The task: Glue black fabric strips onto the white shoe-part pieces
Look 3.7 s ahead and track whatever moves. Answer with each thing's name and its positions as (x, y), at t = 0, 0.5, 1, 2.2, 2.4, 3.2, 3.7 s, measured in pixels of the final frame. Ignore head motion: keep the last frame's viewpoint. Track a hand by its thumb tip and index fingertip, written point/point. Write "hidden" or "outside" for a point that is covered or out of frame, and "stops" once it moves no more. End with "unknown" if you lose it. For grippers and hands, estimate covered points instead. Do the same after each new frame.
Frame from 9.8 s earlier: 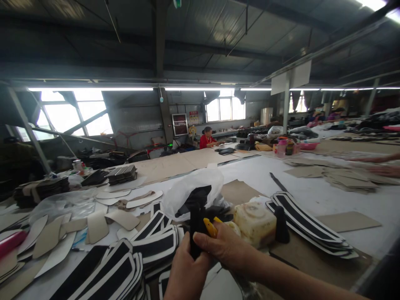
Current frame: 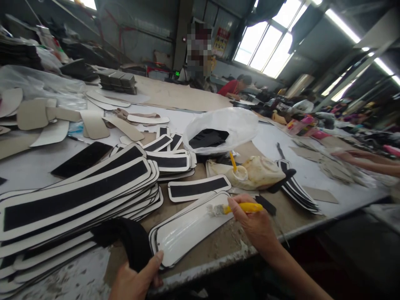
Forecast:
yellow-handled glue brush: (236, 208) (247, 223) (218, 278) (239, 266) (271, 220) (190, 236) (175, 230)
bundle of black fabric strips: (128, 239) (130, 242) (132, 245) hidden hidden (120, 253) (120, 252)
black fabric strip: hidden hidden hidden (197, 266) (250, 248) (197, 270) (196, 244)
right hand: (230, 200)/(232, 210) (239, 220)/(235, 225) (215, 262)/(211, 267) (215, 236)/(209, 238) (241, 227)/(233, 222) (180, 263)/(194, 252) (172, 237)/(179, 236)

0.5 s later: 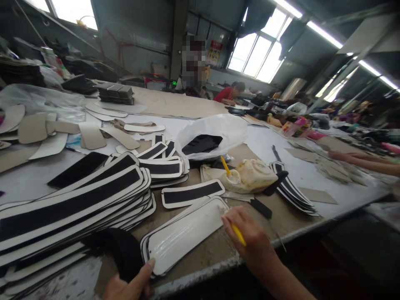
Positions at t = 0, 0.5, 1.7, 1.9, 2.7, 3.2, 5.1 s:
yellow-handled glue brush: (234, 227) (203, 284) (218, 268) (249, 221) (177, 242) (167, 237) (221, 208)
bundle of black fabric strips: (120, 251) (122, 254) hidden hidden (110, 263) (110, 262) hidden
black fabric strip: hidden hidden (178, 271) (230, 251) (182, 276) (186, 251) (187, 233)
right hand: (225, 224)/(222, 230) (201, 267)/(197, 273) (194, 240)/(192, 243) (220, 230)/(217, 226) (166, 269)/(181, 258) (163, 245)/(171, 243) (215, 211)/(220, 212)

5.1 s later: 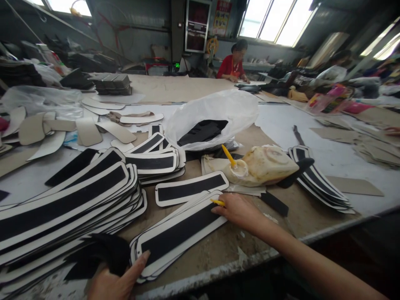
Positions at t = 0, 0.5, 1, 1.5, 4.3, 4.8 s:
yellow-handled glue brush: (223, 204) (230, 205) (245, 203) (241, 208) (202, 203) (159, 186)
black fabric strip: (182, 232) (183, 229) (188, 228) (192, 226) (133, 234) (93, 184)
white shoe-part piece: (182, 232) (182, 232) (187, 233) (188, 233) (130, 238) (91, 186)
right hand: (215, 209)/(222, 209) (215, 209)/(226, 208) (231, 199)/(239, 210) (225, 208)/(236, 213) (179, 201)/(190, 221) (128, 157)/(147, 171)

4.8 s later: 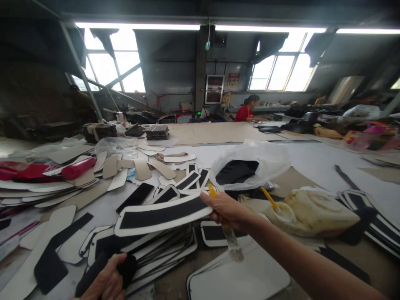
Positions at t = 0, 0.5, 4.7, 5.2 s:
yellow-handled glue brush: (224, 221) (262, 267) (311, 208) (318, 218)
black fabric strip: (165, 213) (157, 219) stops
white shoe-part piece: (165, 215) (157, 220) stops
right hand: (200, 195)/(210, 207) (262, 230)/(248, 255) (298, 212)/(297, 213) (305, 219)/(305, 220)

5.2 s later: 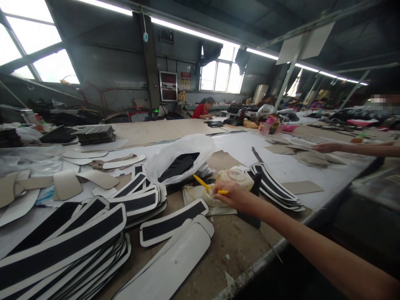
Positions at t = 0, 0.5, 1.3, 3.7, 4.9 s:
yellow-handled glue brush: (222, 193) (244, 205) (171, 271) (159, 265) (144, 287)
right hand: (214, 197)/(215, 197) (234, 196)/(234, 200) (157, 264)/(162, 273) (128, 289)/(143, 288) outside/(150, 299)

